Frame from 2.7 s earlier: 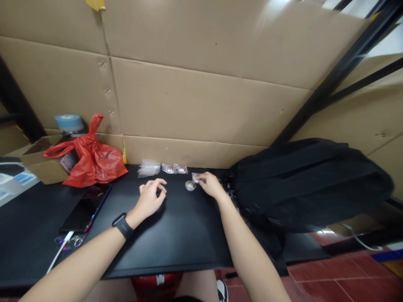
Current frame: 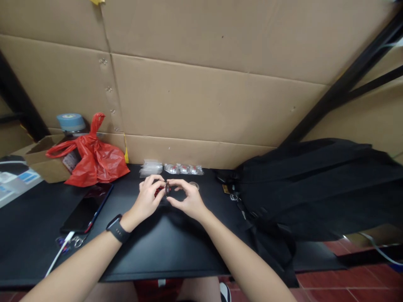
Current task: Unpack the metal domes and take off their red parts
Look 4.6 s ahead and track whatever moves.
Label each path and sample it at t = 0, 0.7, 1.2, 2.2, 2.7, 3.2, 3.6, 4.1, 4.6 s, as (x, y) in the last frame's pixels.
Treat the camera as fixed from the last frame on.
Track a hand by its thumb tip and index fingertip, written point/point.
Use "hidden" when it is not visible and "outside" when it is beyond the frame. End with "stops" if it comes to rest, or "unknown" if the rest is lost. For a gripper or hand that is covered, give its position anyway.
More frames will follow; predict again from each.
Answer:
shiny metal dome: (168, 189) (171, 190) (181, 200) (183, 205) (183, 205) (183, 205) (183, 205) (183, 202) (174, 192)
shiny metal dome: (194, 185) (194, 185) (191, 184) (187, 181) (168, 190) (167, 190) (171, 190) (167, 200) (172, 192)
small red pin: (166, 188) (171, 191) (176, 194) (185, 200) hidden hidden hidden (186, 200) (177, 193)
left hand: (165, 189)/(167, 190) (166, 191)/(167, 188) (160, 193)/(164, 192) (166, 189)/(167, 186) (164, 190)/(164, 186) (165, 191)/(163, 186) (167, 191)/(169, 186) (171, 197)/(171, 197) (169, 192)/(170, 194)
right hand: (168, 199)/(168, 184) (174, 192)/(174, 196) (184, 196)/(186, 199) (186, 188)/(184, 180) (167, 199)/(168, 186) (168, 193)/(170, 191) (174, 189)/(174, 197) (182, 203)/(182, 199) (175, 191)/(177, 194)

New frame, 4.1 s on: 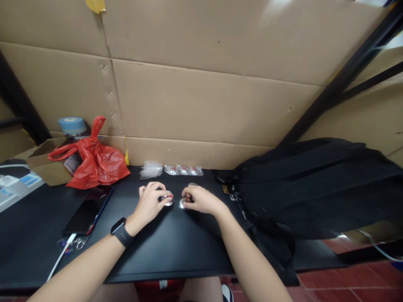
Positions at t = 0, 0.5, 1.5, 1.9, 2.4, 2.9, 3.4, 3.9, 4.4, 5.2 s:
shiny metal dome: (183, 203) (175, 192) (178, 190) (190, 178) (194, 186) (188, 200) (182, 198) (179, 193) (178, 192) (180, 195)
shiny metal dome: (168, 200) (172, 192) (177, 190) (189, 178) (193, 186) (187, 200) (181, 199) (178, 193) (176, 192) (179, 196)
small red pin: (186, 200) (177, 193) (181, 189) (194, 180) (198, 187) (192, 199) (184, 197) (181, 192) (178, 190) hidden
small red pin: (171, 197) (170, 193) (172, 191) (185, 180) hidden hidden hidden hidden hidden hidden
small clear plastic bag: hidden hidden hidden (165, 185) (184, 200) (178, 196) stops
left hand: (172, 198)/(172, 198) (170, 193)/(171, 195) (152, 185)/(151, 181) (165, 190)/(168, 184) (182, 220)/(185, 215) (182, 225)/(189, 211) (180, 222)/(188, 213) (175, 211)/(178, 215) (166, 199)/(171, 196) (172, 198)/(175, 194)
right hand: (183, 203)/(182, 200) (175, 192)/(177, 195) (176, 197)/(177, 185) (187, 186)/(188, 175) (193, 196)/(190, 186) (189, 210)/(186, 198) (186, 200)/(181, 192) (183, 194)/(180, 194) (185, 199)/(181, 196) (180, 200)/(176, 192)

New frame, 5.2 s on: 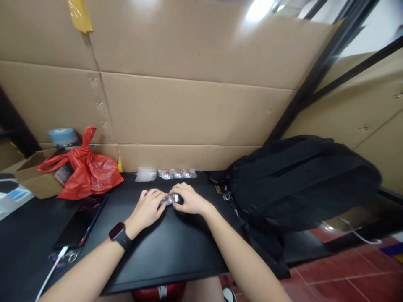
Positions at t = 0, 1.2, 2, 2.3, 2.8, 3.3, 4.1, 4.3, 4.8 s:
shiny metal dome: (174, 199) (176, 183) hidden hidden hidden hidden hidden hidden hidden
shiny metal dome: (173, 200) (175, 183) hidden hidden hidden hidden hidden hidden hidden
small clear plastic bag: (171, 200) (176, 183) (185, 178) stops
shiny metal dome: hidden hidden (187, 189) (186, 190) (185, 190) (184, 192) (173, 190) (161, 195) (160, 193)
small red pin: hidden hidden hidden hidden (153, 199) (153, 200) (163, 196) (160, 195) (160, 194)
left hand: (166, 203)/(169, 199) (160, 195)/(160, 186) (147, 192)/(150, 183) (150, 197)/(151, 196) (152, 197)/(152, 201) (151, 196)/(152, 200) (163, 197)/(161, 194) (162, 196)/(158, 190) (160, 196)/(157, 190)
right hand: (175, 204)/(170, 196) (181, 185)/(181, 174) (186, 191)/(185, 185) (185, 195)/(183, 189) (185, 195)/(183, 188) (185, 196)/(184, 187) (174, 197)/(173, 187) (163, 203)/(164, 191) (161, 204)/(164, 193)

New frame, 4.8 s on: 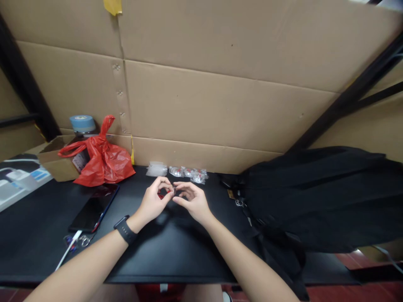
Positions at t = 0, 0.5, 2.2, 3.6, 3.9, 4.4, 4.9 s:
shiny metal dome: (174, 190) (175, 192) (182, 213) stops
shiny metal dome: hidden hidden (196, 189) (176, 191) stops
small red pin: (173, 190) (175, 193) (183, 212) stops
small red pin: hidden hidden (168, 191) (175, 192) stops
left hand: (173, 193)/(170, 186) (172, 192)/(169, 185) (168, 191)/(170, 191) (175, 193)/(176, 195) (175, 194)/(179, 194) (174, 194)/(176, 190) (175, 194)/(175, 192)
right hand: (174, 201)/(177, 190) (178, 193)/(177, 195) (196, 194)/(194, 190) (179, 202)/(180, 186) stops

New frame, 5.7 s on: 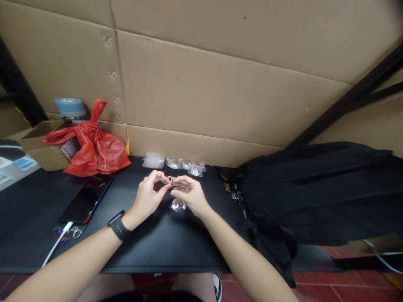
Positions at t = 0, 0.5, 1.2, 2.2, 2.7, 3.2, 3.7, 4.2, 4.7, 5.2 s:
shiny metal dome: (178, 205) (178, 205) (178, 205) (176, 187) (174, 187) (180, 182) (187, 176) (191, 174) (192, 176) (189, 192)
shiny metal dome: (172, 183) (173, 184) (169, 186) (173, 186) (172, 187) (178, 182) (185, 175) (189, 174) (190, 175) (186, 193)
small red pin: (179, 205) (179, 205) hidden hidden hidden (184, 183) (191, 177) (195, 176) (197, 177) (193, 192)
small red pin: (171, 185) (173, 185) (174, 185) (170, 186) (170, 187) (175, 182) (181, 177) (185, 174) (187, 177) hidden
small clear plastic bag: hidden hidden hidden hidden hidden hidden hidden (169, 168) (180, 196) (177, 189)
left hand: (169, 185)/(167, 182) (170, 185)/(164, 183) (172, 191)/(173, 186) (170, 186)/(171, 187) (171, 185)/(171, 186) (151, 173)/(152, 166) (150, 173)/(152, 168) (158, 172)/(161, 164) (172, 194)/(178, 194) (170, 191)/(174, 185)
right hand: (171, 195)/(174, 183) (174, 186)/(173, 185) (178, 183)/(176, 186) (179, 185)/(179, 187) (174, 189)/(173, 179) (178, 187)/(178, 175) (185, 181)/(185, 171) (189, 178)/(188, 169) (189, 182)/(187, 172) (187, 201)/(183, 192)

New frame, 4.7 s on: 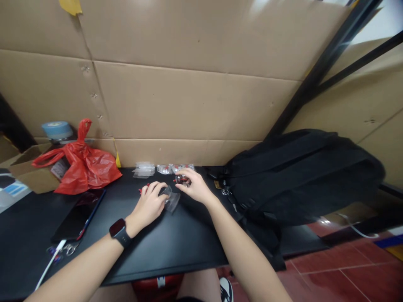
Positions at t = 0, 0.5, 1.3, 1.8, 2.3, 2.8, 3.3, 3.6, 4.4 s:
shiny metal dome: (178, 179) (179, 195) (178, 195) (170, 192) (167, 187) (166, 191) (166, 193) (167, 192) (163, 191)
shiny metal dome: (177, 179) (177, 196) (176, 195) (169, 193) (165, 188) (166, 191) (165, 193) (166, 193) (162, 192)
small red pin: (183, 180) (182, 194) (180, 192) hidden hidden hidden hidden hidden hidden
small clear plastic bag: (171, 200) (167, 193) (168, 191) (168, 194) (167, 194) (166, 190) (165, 192) (166, 191) (162, 191)
left hand: (163, 199)/(169, 198) (161, 196)/(165, 190) (169, 212)/(177, 204) (169, 213)/(177, 205) (157, 202)/(163, 194) (161, 195)/(160, 197) (158, 194)/(163, 192) (162, 194)/(167, 190) (156, 191)/(156, 183)
right hand: (177, 185)/(174, 176) (178, 204)/(174, 195) (178, 203)/(178, 197) (174, 193)/(172, 189) (176, 187)/(171, 187) (174, 189)/(174, 193) (171, 192)/(165, 190) (170, 190)/(167, 186) (167, 198)/(163, 196)

